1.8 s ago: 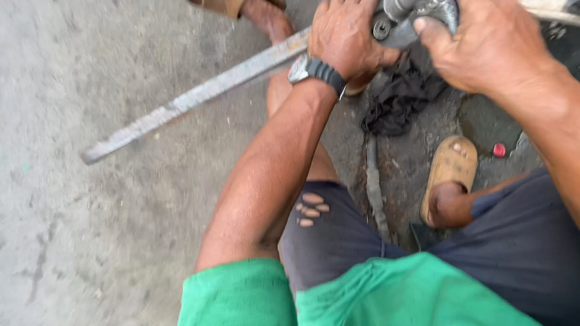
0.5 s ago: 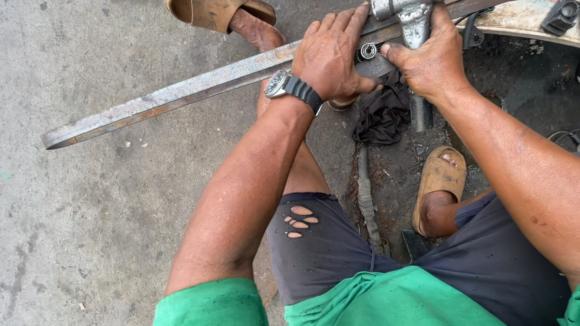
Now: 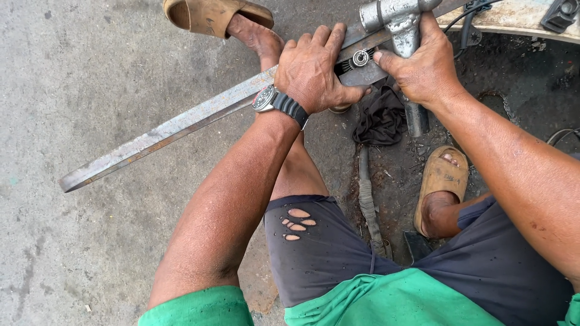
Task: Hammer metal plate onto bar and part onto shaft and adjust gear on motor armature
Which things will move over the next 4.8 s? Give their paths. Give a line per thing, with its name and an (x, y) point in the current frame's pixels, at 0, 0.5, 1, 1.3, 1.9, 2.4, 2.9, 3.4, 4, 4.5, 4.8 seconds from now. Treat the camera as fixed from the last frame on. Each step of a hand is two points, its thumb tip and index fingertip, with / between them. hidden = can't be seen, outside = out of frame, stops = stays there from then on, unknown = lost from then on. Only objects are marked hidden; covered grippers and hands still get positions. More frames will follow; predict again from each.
long folded metal bar: (258, 89) (256, 96) (250, 98) (252, 102) (254, 110) (258, 109) (262, 119) (330, 67) (298, 130) (299, 134) (299, 135)
silver ball-peen hammer: (407, 50) (421, 52) (441, 103) (410, 115) (401, 105) (426, 96) (413, 106) (408, 78) (407, 76) (414, 81) (440, 97)
small rectangular metal plate: (364, 74) (365, 69) (365, 69) (367, 70) (366, 63) (370, 58) (373, 58) (371, 67) (367, 63) stops
left hand: (368, 92)/(342, 24) (369, 91)/(338, 24) (367, 92)/(337, 26) (370, 95)/(336, 29) (366, 85)/(326, 26) (371, 82)/(329, 27) (375, 77)/(325, 23) (354, 72)/(318, 35) (334, 62)/(312, 34) stops
right hand: (378, 55)/(397, 19) (404, 44)/(411, 31) (419, 96)/(428, 94) (390, 106)/(393, 115) (381, 96)/(380, 107) (395, 82)/(394, 90) (396, 88)/(390, 98) (385, 55)/(381, 49) (380, 52)/(376, 55) (408, 57)/(384, 65) (446, 80)/(409, 88)

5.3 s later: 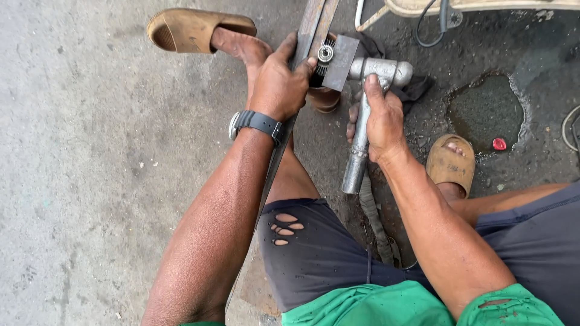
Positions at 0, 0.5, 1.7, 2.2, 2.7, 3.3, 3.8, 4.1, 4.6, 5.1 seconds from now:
long folded metal bar: (282, 140) (283, 142) (283, 145) (285, 160) (287, 117) (215, 163) (256, 212) (254, 230) (261, 240) (261, 240)
silver ball-peen hammer: (369, 104) (379, 94) (344, 180) (348, 173) stops
motor armature with fan and bearing: (324, 54) (324, 54) (324, 54) (313, 70) (302, 92) (308, 78) (317, 72) (318, 64) (367, 197) (438, 287)
left hand: (313, 57)/(292, 32) (307, 62)/(285, 37) (307, 65)/(285, 43) (306, 64)/(285, 39) (294, 79)/(272, 50) (214, 143)/(189, 132) (255, 208)/(239, 207) (230, 171)/(215, 166) (392, 190)/(379, 147) (422, 265)/(450, 227)
right hand: (373, 75)/(357, 97) (366, 74)/(368, 81) (334, 174)/(348, 161) (316, 64)/(318, 51) (312, 74)/(312, 72) (328, 62)/(325, 55) (342, 41)/(336, 37) (353, 18)/(351, 13) (387, 116)/(381, 108) (465, 204)/(436, 186)

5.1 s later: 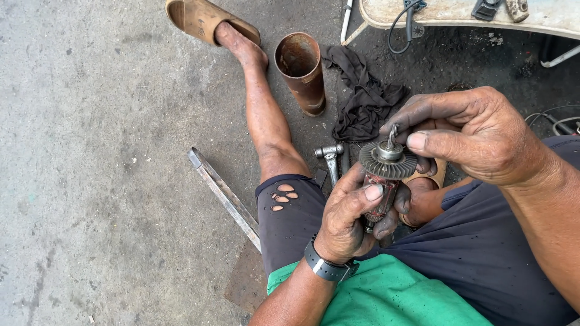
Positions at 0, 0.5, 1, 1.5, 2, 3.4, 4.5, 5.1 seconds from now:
motor armature with fan and bearing: (382, 186) (386, 192) (389, 200) (392, 199) (372, 183) (373, 182) (382, 189) (377, 191)
left hand: (377, 189)/(402, 166) (367, 188)/(417, 187) (365, 191)/(420, 206) (378, 201)/(414, 189) (388, 194)/(373, 165) (387, 189)/(371, 164) (399, 202)/(396, 181) (401, 202)/(383, 171)
right hand: (410, 140)/(389, 130) (411, 152)/(392, 134) (410, 161)/(391, 143) (416, 168)/(398, 151) (423, 170)/(398, 150) (410, 170)/(393, 151) (417, 160)/(402, 153) (420, 162)/(406, 150)

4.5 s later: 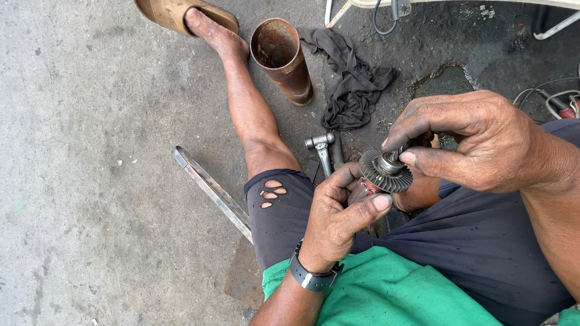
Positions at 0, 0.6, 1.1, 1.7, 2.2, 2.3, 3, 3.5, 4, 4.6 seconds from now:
motor armature with fan and bearing: (372, 185) (366, 187) (356, 180) (359, 181) (357, 181) (357, 180) (360, 182) (363, 182) (357, 179) (360, 173)
left hand: (388, 200)/(385, 177) (390, 200)/(371, 168) (377, 195)/(357, 161) (372, 190)/(358, 162) (363, 184)/(354, 159) (363, 183)/(353, 157) (365, 182)/(359, 157) (368, 185)/(368, 160) (364, 182)/(360, 151) (367, 183)/(362, 145)
right hand: (404, 156)/(388, 149) (408, 158)/(393, 145) (410, 159)/(396, 149) (406, 162)/(399, 150) (409, 160)/(405, 160) (412, 160)/(405, 161) (409, 176)/(409, 171) (406, 178)/(409, 173) (414, 169)/(412, 158) (417, 161)/(415, 159)

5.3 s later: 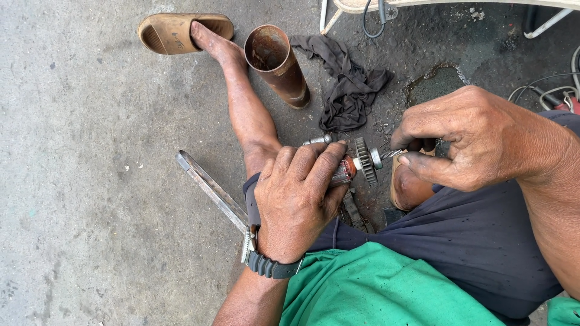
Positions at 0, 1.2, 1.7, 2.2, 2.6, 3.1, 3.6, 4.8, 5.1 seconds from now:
motor armature with fan and bearing: (343, 168) (350, 174) (349, 174) (352, 176) (370, 193) (412, 251) (386, 178) (333, 101) (340, 108)
left hand: (349, 182)/(342, 143) (364, 187)/(351, 153) (370, 190)/(351, 151) (378, 193)/(351, 131) (394, 208)/(374, 153) (419, 251)/(425, 217) (396, 196)/(392, 146) (349, 112)/(339, 77) (360, 118)/(352, 92)
right hand: (402, 157)/(399, 150) (392, 151)/(394, 148) (393, 148)/(395, 146) (400, 149)/(396, 144) (419, 150)/(408, 145) (424, 77)/(423, 76) (453, 117)/(435, 116) (404, 109)/(383, 80) (394, 90)/(382, 83)

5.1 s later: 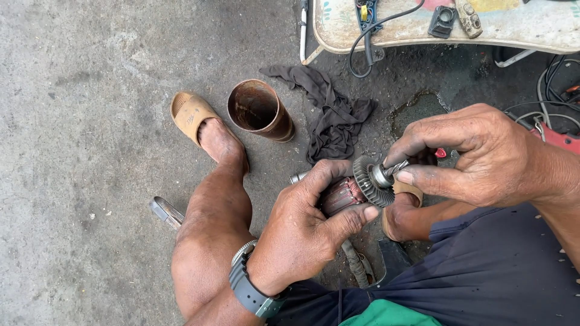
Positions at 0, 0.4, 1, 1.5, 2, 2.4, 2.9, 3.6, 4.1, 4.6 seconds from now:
motor armature with fan and bearing: (347, 194) (359, 199) (370, 210) (375, 212) (374, 210) (368, 203) (353, 196) (323, 138) (310, 117) (308, 127)
left hand: (373, 213)/(359, 177) (381, 215)/(374, 185) (378, 209)/(388, 195) (386, 221)/(394, 203) (395, 219)/(392, 204) (392, 217)/(379, 183) (366, 207)/(366, 175) (332, 154)/(350, 123) (309, 120)/(313, 100) (316, 128)/(313, 114)
right hand: (406, 175)/(389, 163) (410, 182)/(388, 164) (413, 177)/(381, 162) (408, 181)/(388, 177) (411, 183)/(384, 176) (412, 187)/(394, 186) (429, 190)/(390, 176) (378, 167)/(377, 178) (355, 169)/(347, 181) (368, 183)/(349, 183)

